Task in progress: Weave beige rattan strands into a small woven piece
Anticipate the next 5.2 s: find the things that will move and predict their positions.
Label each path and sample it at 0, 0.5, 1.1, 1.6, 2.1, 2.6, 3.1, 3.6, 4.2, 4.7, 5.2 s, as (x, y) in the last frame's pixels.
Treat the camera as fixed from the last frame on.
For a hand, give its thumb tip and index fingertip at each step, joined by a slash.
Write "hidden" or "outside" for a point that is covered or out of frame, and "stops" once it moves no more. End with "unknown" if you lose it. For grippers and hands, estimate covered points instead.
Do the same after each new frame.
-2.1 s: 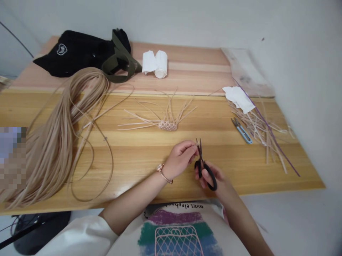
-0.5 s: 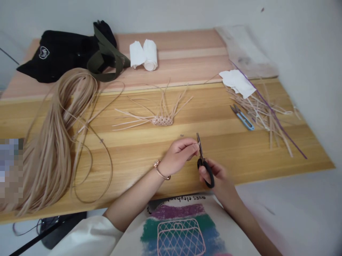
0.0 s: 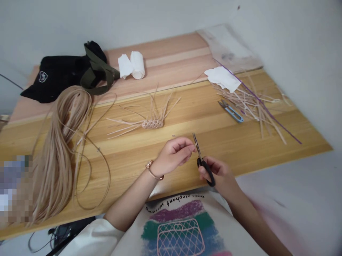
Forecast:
black-handled scissors: (201, 160) (211, 165) (212, 169) (212, 172) (212, 172) (212, 172) (214, 173) (213, 171) (279, 138) (256, 135) (253, 137)
single beige rattan strand: (194, 147) (206, 151) (206, 153) (206, 155) (206, 155) (206, 154) (208, 156) (206, 152) (257, 123) (233, 146) (201, 145)
left hand: (197, 146)/(194, 151) (210, 152)/(203, 158) (208, 153)/(197, 159) (210, 154)/(198, 164) (211, 154)/(200, 164) (210, 153)/(199, 163) (214, 155)/(200, 165) (208, 152)/(197, 161) (262, 122)/(251, 128) (242, 149)/(228, 152) (236, 165)/(226, 167)
right hand: (196, 168)/(205, 173) (216, 175)/(201, 177) (217, 182)/(203, 180) (220, 184)/(203, 184) (219, 185)/(204, 186) (219, 185)/(206, 188) (224, 186)/(205, 188) (225, 182)/(207, 187) (289, 134)/(265, 148) (238, 143)/(241, 147) (233, 144)/(234, 148)

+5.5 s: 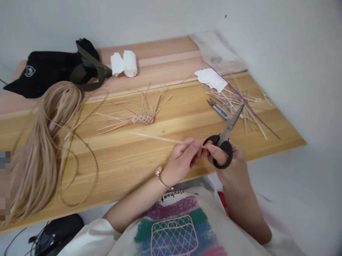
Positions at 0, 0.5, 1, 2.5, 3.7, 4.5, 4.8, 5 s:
black-handled scissors: (223, 139) (201, 160) (194, 166) (195, 166) (254, 128) (239, 124) (233, 127) (230, 120)
single beige rattan strand: (168, 140) (147, 133) (134, 135) (128, 137) (199, 98) (184, 103) (176, 116) (166, 123)
left hand: (201, 139)/(197, 157) (186, 135)/(186, 156) (186, 136)/(189, 158) (186, 137)/(184, 158) (243, 107)/(226, 128) (223, 105)/(213, 124) (217, 110)/(216, 123) (209, 115)/(212, 123)
right hand: (207, 145)/(208, 151) (203, 172)/(198, 178) (200, 177)/(197, 180) (207, 176)/(200, 183) (249, 137)/(234, 153) (229, 132)/(230, 142) (233, 135)/(237, 139) (225, 127)/(224, 133)

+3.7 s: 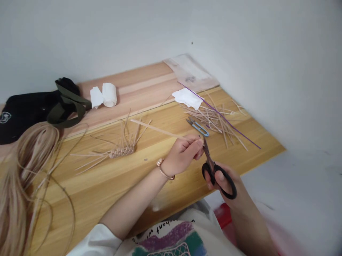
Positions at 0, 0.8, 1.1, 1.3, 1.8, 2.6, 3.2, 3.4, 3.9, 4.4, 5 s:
black-handled scissors: (212, 166) (211, 152) (214, 145) (207, 144) (180, 175) (223, 150) (220, 147) stops
blue thread snips: (198, 127) (198, 127) (198, 127) (198, 127) (198, 127) (198, 127) (198, 127) (198, 127) (197, 127) (199, 124) (172, 144)
single beige rattan strand: (166, 132) (151, 139) (144, 155) (133, 166) (128, 188) (136, 170) (136, 171) (135, 171) (134, 170) (126, 177) (141, 163)
left hand: (205, 139)/(197, 157) (186, 140)/(182, 156) (179, 147)/(184, 156) (169, 156)/(178, 159) (160, 154)/(170, 154) (160, 154)/(166, 158) (160, 156)/(165, 160) (159, 156)/(164, 161) (157, 155)/(164, 161) (149, 157)/(156, 169) (161, 156)/(163, 170)
right hand: (214, 171)/(210, 181) (204, 156)/(209, 165) (216, 151)/(221, 155) (201, 150)/(204, 153) (190, 191)/(169, 193) (219, 155)/(230, 160) (193, 157)/(192, 155) (189, 157)/(189, 159) (206, 131)/(208, 132) (201, 130)/(203, 131) (163, 154)/(170, 160)

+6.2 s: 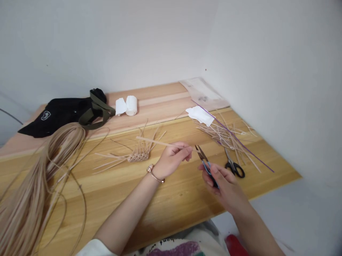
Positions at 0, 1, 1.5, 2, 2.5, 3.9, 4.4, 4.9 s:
blue thread snips: (207, 166) (206, 167) (206, 167) (206, 168) (217, 165) (209, 163) (218, 163) (223, 166)
single beige rattan strand: (165, 144) (165, 146) (165, 147) (166, 148) (167, 151) (180, 170) (186, 169) (193, 184)
left hand: (194, 148)/(190, 158) (194, 151)/(191, 161) (194, 151)/(191, 162) (195, 152)/(191, 162) (197, 148)/(196, 159) (201, 150)/(204, 145) (199, 183)/(194, 152) unknown
right hand: (210, 165)/(201, 172) (210, 166)/(203, 174) (209, 166)/(203, 174) (209, 168)/(204, 177) (219, 163)/(209, 166) (212, 166)/(204, 177) (222, 163)/(208, 167) (226, 167)/(212, 172)

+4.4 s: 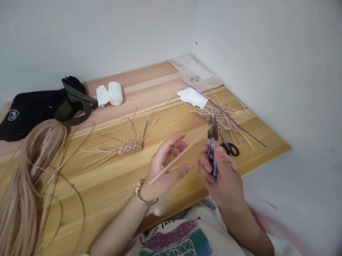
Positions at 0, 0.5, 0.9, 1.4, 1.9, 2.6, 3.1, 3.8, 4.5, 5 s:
blue thread snips: (213, 146) (218, 148) (203, 160) (198, 164) (198, 162) (199, 162) (199, 162) (199, 162) (197, 153) (203, 127)
single beige rattan strand: (180, 155) (188, 170) (189, 188) (189, 200) (187, 199) (188, 198) (188, 198) (188, 199) (191, 184) (187, 178)
right hand: (217, 145)/(203, 151) (222, 148)/(207, 155) (208, 159)/(194, 169) (204, 163)/(194, 176) (205, 163)/(196, 177) (207, 165)/(201, 182) (206, 164)/(199, 179) (206, 165)/(198, 178) (202, 150)/(194, 160) (203, 129)/(207, 129)

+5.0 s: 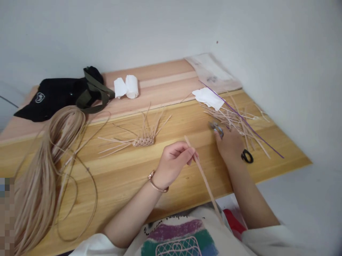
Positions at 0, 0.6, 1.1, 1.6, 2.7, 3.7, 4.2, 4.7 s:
single beige rattan strand: (204, 178) (154, 147) (149, 151) (149, 157) (147, 155) (129, 151) (125, 133) (134, 133)
small woven rattan piece: (144, 142) (144, 142) (144, 142) (144, 142) (144, 142) (146, 142) (145, 145) (142, 163)
left hand: (197, 148)/(194, 158) (149, 146)/(150, 148) (144, 153)/(146, 153) (145, 158)/(151, 161) (148, 159)/(149, 157) (132, 151)/(132, 152) (128, 154)/(129, 154) (137, 162)/(137, 162)
right hand: (217, 132)/(220, 131) (158, 149)/(154, 150) (155, 152)/(154, 153) (154, 156)/(153, 156) (150, 160)/(151, 162) (145, 134)/(145, 139) (142, 137)/(144, 139) (138, 151)/(145, 156)

